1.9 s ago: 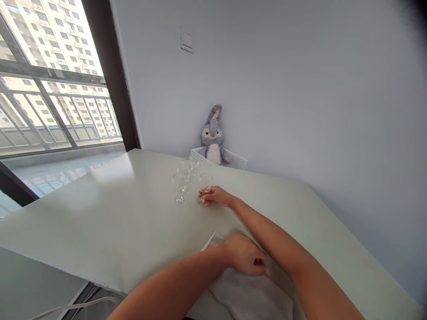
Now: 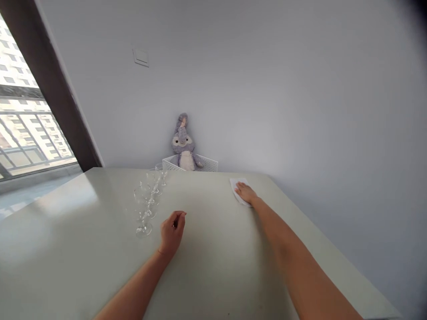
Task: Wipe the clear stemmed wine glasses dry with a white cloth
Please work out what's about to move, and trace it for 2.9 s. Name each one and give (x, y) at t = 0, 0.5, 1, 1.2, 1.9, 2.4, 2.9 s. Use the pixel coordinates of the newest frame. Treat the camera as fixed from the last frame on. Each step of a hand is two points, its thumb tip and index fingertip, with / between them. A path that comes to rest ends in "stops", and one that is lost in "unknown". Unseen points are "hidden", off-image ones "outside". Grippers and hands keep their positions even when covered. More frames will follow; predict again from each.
clear stemmed wine glass: (142, 214) (142, 214) (142, 214) (140, 215) (163, 207) (198, 208) (202, 211)
white cloth: (240, 191) (271, 215) (212, 224) (199, 239) (223, 225) (215, 231) (210, 228)
left hand: (184, 215)/(185, 217) (187, 217)/(190, 220) (123, 233)/(130, 233) (122, 225)/(130, 227) (159, 202)/(165, 206) (199, 205)/(199, 200) (211, 219)/(209, 206)
right hand: (236, 190)/(236, 185) (263, 210)/(266, 203) (208, 223)/(205, 214) (197, 237)/(189, 230) (227, 209)/(214, 212) (216, 217)/(211, 206) (213, 221)/(208, 221)

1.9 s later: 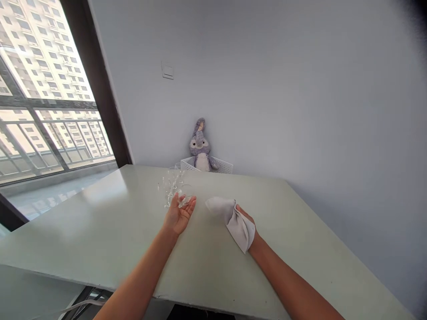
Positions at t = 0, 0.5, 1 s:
clear stemmed wine glass: (181, 199) (211, 204) (215, 206)
white cloth: (234, 221) (226, 225) (221, 222)
left hand: (179, 194)/(183, 198) (212, 201)/(212, 196) (222, 214)/(221, 202)
right hand: (239, 206)/(226, 208) (227, 212)/(223, 202) (225, 216)/(219, 215)

